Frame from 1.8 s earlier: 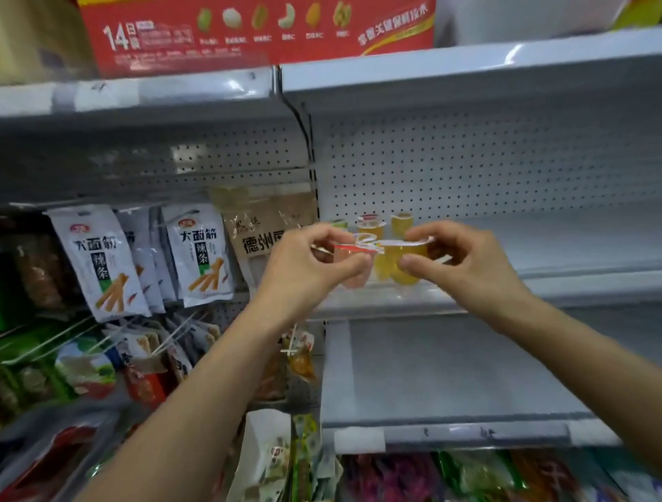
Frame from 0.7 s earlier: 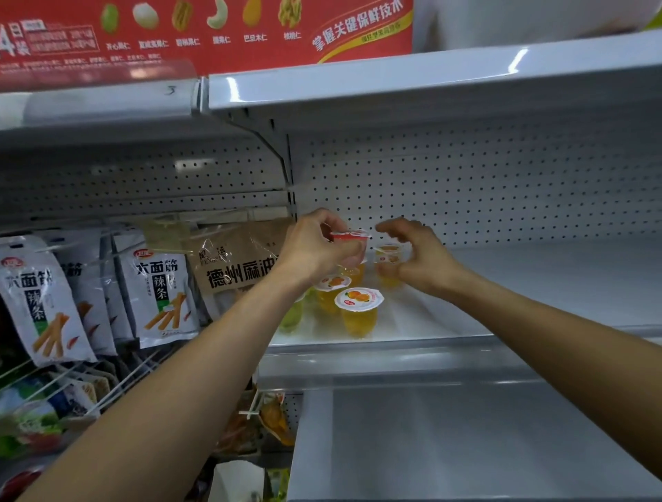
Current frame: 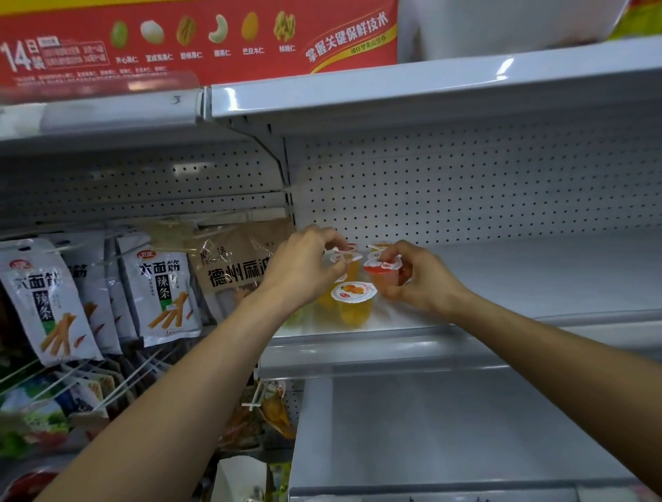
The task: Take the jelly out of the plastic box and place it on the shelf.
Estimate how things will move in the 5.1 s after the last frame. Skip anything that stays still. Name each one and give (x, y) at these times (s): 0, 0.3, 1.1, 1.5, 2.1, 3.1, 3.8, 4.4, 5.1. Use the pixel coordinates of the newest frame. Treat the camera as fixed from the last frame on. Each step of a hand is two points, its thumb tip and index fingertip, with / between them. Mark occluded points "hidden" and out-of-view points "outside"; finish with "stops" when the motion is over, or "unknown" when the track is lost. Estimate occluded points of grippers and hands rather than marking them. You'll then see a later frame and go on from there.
green jelly cup: hidden hidden hidden hidden hidden outside (413, 323) (402, 300) (403, 299)
amber jelly cup: hidden hidden hidden hidden hidden outside (322, 361) (345, 300) (387, 248)
left hand: (347, 261)/(347, 244) (340, 264)/(337, 248) outside outside outside outside (352, 352)/(338, 335) (371, 293)/(346, 281) (413, 243)/(387, 229)
right hand: (375, 284)/(380, 263) (375, 286)/(381, 262) outside/(357, 501) outside outside outside (395, 321)/(400, 308) (388, 297)/(394, 288) (385, 268)/(377, 232)

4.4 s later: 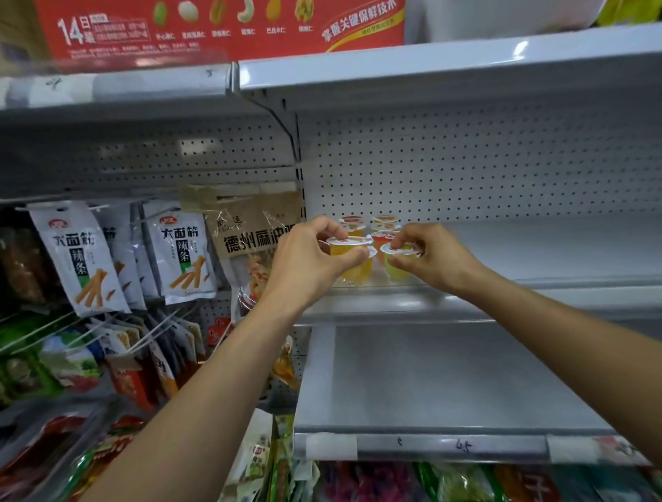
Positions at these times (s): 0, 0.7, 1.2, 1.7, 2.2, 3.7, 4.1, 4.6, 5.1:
amber jelly cup: (349, 255) (390, 211) (421, 202) (422, 226) (415, 227) hidden hidden hidden hidden
left hand: (371, 249)/(350, 239) (410, 208)/(388, 196) (378, 268)/(379, 232) (358, 273)/(372, 243) (361, 274)/(373, 241) outside outside outside outside
right hand: (386, 258)/(392, 250) (384, 230)/(379, 198) (408, 216)/(418, 188) (415, 234)/(419, 214) (411, 235)/(413, 216) outside outside outside outside

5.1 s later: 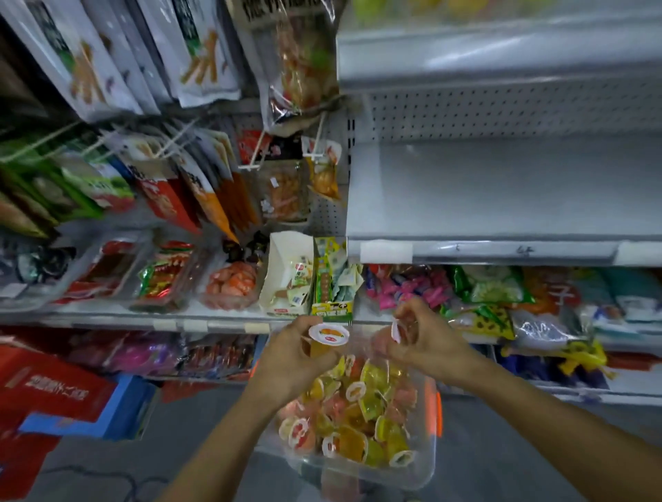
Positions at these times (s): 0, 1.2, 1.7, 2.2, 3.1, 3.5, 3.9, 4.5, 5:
pink jelly cup with red lid: (387, 337) outside outside outside outside stops
orange jelly cup: (326, 343) outside outside outside outside stops
left hand: (343, 355)/(333, 331) outside outside outside outside outside (398, 252)/(393, 239) (352, 426)/(340, 416) (362, 422)/(336, 408)
right hand: (376, 341)/(394, 320) outside outside outside outside outside (499, 236)/(490, 220) (390, 453)/(387, 427) (382, 444)/(386, 405)

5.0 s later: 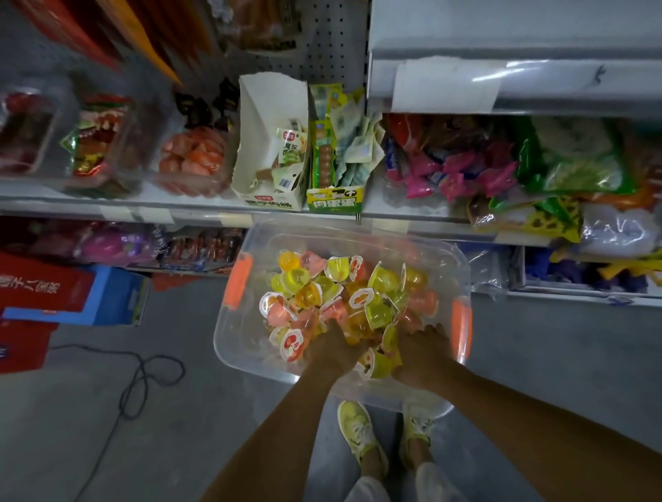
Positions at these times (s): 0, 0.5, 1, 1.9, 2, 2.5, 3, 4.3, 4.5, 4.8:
green jelly cup: hidden (451, 276) outside hidden hidden hidden hidden hidden hidden hidden
left hand: (369, 337)/(337, 317) (391, 268)/(352, 234) unknown
right hand: (392, 362)/(400, 318) (442, 295)/(452, 257) unknown

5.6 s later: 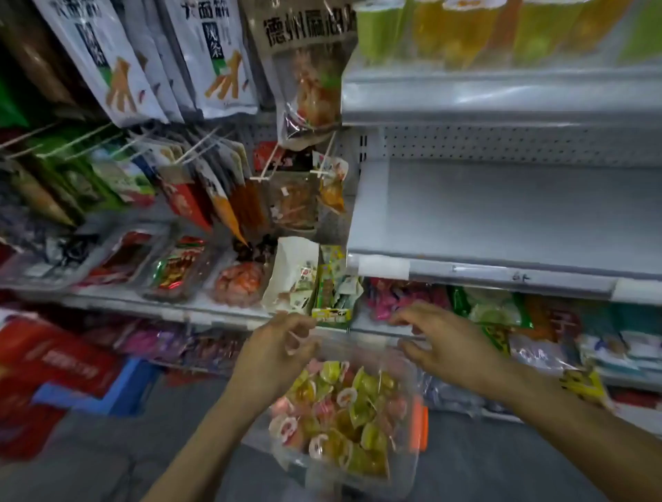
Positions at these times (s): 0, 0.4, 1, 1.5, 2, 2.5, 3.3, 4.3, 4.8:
green jelly cup: hidden hidden (350, 457) (369, 350) (463, 208) outside outside outside outside
pink jelly cup with red lid: hidden hidden hidden (311, 348) (372, 191) outside outside outside outside
left hand: (320, 343)/(319, 330) (298, 420)/(286, 417) (301, 425)/(285, 409) (318, 343)/(323, 343) (414, 190)/(395, 181) outside outside outside outside
right hand: (397, 341)/(387, 322) (367, 435)/(363, 425) (349, 460)/(338, 445) (355, 353)/(361, 346) (447, 215)/(458, 190) outside (627, 0)/outside outside outside

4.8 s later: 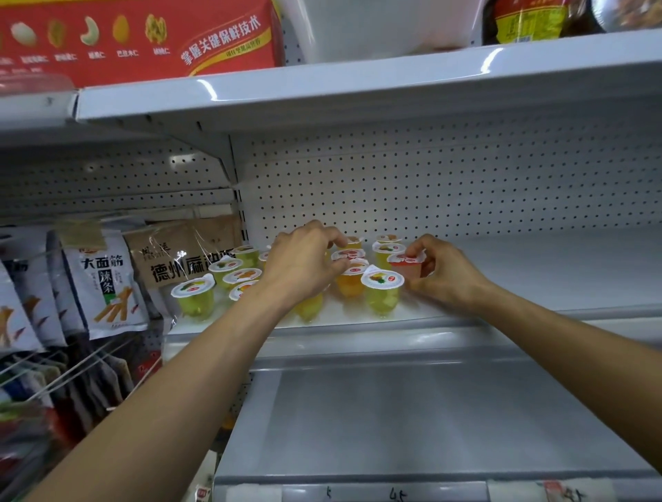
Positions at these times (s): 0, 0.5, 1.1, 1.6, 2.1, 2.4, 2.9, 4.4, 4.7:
green jelly cup: hidden hidden hidden hidden hidden outside outside (436, 288) (437, 291)
pink jelly cup with red lid: hidden hidden hidden hidden hidden outside outside (366, 294) (378, 289)
left hand: (351, 258)/(345, 240) (322, 291)/(321, 269) outside outside outside outside outside (395, 293)/(360, 271) (411, 289)/(365, 263)
right hand: (402, 280)/(407, 257) (430, 281)/(427, 257) outside outside outside outside outside (429, 291)/(429, 276) (427, 289)/(428, 281)

